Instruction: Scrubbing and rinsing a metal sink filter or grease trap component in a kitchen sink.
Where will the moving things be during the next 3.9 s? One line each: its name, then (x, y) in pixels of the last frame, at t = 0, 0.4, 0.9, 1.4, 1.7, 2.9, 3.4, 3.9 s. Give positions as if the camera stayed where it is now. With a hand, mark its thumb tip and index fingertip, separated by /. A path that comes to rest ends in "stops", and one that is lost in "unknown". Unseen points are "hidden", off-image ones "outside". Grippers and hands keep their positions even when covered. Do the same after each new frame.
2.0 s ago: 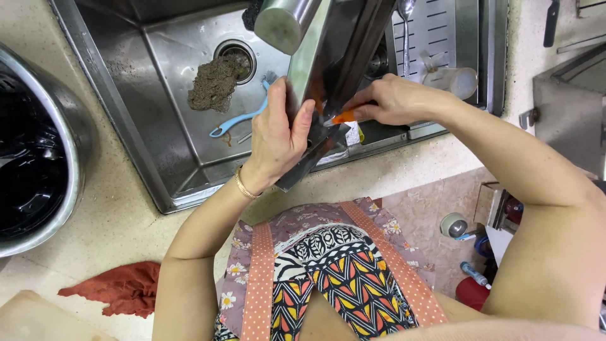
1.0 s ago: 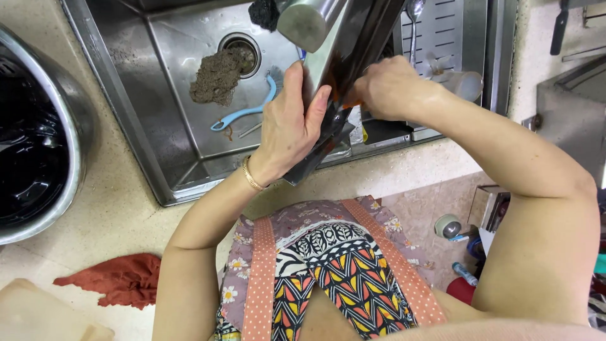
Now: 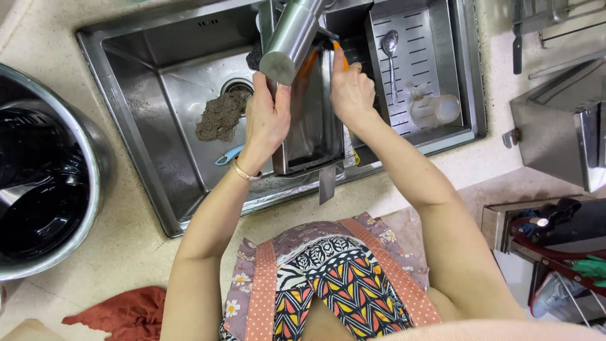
rectangular stainless steel tray: (309, 109) (267, 88) (257, 117) (249, 123) (279, 111) (269, 112) (294, 91) (246, 83)
orange carrot-shaped brush: (341, 57) (349, 33) (345, 7) (300, 75) (292, 84) (222, 157) stops
left hand: (284, 82)/(270, 72) (235, 82)/(231, 89) (207, 115)/(215, 125) (200, 127)/(209, 134) (221, 119)/(237, 118) (258, 94)/(247, 74) (288, 94)/(269, 74) (229, 95)/(212, 73)
right hand: (341, 83)/(342, 49) (353, 49)/(355, 27) (369, 18)/(371, 3) (312, 82)/(316, 84) (317, 108)/(313, 105) (216, 49)/(207, 67) (321, 16)/(314, 14) (369, 3)/outside

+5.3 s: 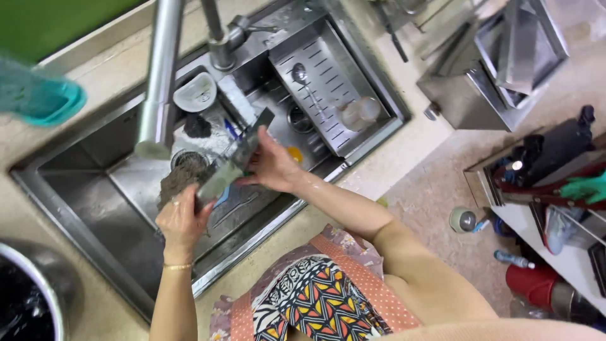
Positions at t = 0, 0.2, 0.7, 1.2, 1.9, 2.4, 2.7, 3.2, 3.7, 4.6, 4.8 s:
rectangular stainless steel tray: (232, 161) (232, 166) (210, 144) (226, 169) (219, 169) (207, 173) (200, 169) (231, 157) (243, 140) (254, 154) (253, 157)
steel faucet lever: (263, 29) (263, 29) (263, 29) (263, 29) (263, 29) (277, 29) hidden hidden hidden (250, 47) (250, 47)
left hand: (216, 199)/(195, 185) (228, 210)/(210, 200) (218, 195)/(198, 187) (188, 174)/(192, 177) (190, 170)/(190, 174) (180, 184)/(174, 190) (173, 186)/(167, 190) (160, 200)/(165, 196) (199, 172)/(197, 169) (213, 149)/(203, 148) (196, 155)/(194, 152)
right hand: (263, 132)/(242, 138) (230, 144)/(227, 143) (200, 159)/(193, 147) (156, 127)/(158, 153) (242, 104)/(237, 99) (284, 48)/(285, 11) (282, 68)/(277, 39) (275, 173)/(275, 167) (277, 157)/(275, 157) (286, 184)/(280, 177) (285, 187)/(283, 177)

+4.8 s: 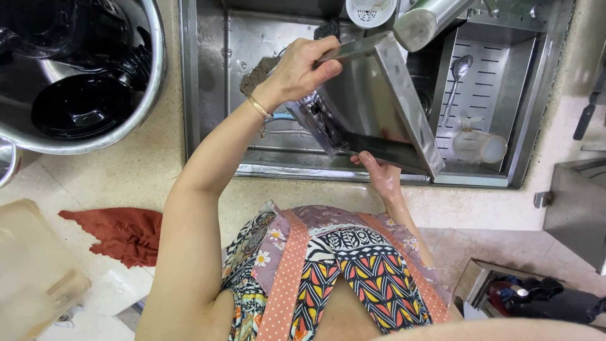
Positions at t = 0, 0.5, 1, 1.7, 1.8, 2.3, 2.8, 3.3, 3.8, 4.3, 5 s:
rectangular stainless steel tray: (367, 106) (307, 97) (317, 101) (376, 88) (380, 87) (415, 91) (380, 117) (330, 112) (312, 119) (362, 121) (547, 123)
left hand: (340, 65)/(327, 60) (232, 69)/(246, 58) (238, 75)/(251, 64) (329, 59)/(311, 73) (352, 55)/(327, 67) (390, 52)/(379, 8) (333, 106)/(340, 23) (337, 81)/(339, 35) (366, 54)/(365, 9) (347, 84)/(362, 30) (248, 93)/(258, 68)
right hand: (362, 153)/(364, 143) (349, 154)/(354, 140) (351, 151)/(356, 144) (387, 135)/(381, 135) (391, 137)/(383, 137) (424, 147)/(414, 142) (419, 140)/(401, 132) (341, 152)/(337, 165) (322, 163)/(324, 176) (365, 138)/(347, 136) (497, 165)/(495, 162)

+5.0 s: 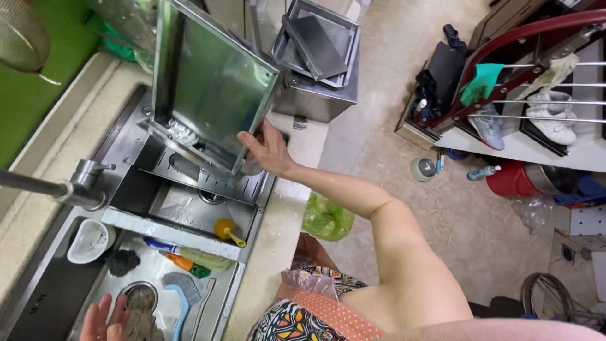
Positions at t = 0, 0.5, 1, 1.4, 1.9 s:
rectangular stainless steel tray: (213, 85) (184, 73) (183, 74) (183, 78) (180, 93)
left hand: (110, 325)/(89, 308) (125, 327)/(114, 309) (124, 323)/(115, 307) (126, 317)/(115, 302) (127, 321)/(119, 309)
right hand: (242, 135)/(246, 128) (233, 118)/(239, 107) (214, 95)/(217, 85) (210, 92)/(215, 88) (210, 99)/(217, 82)

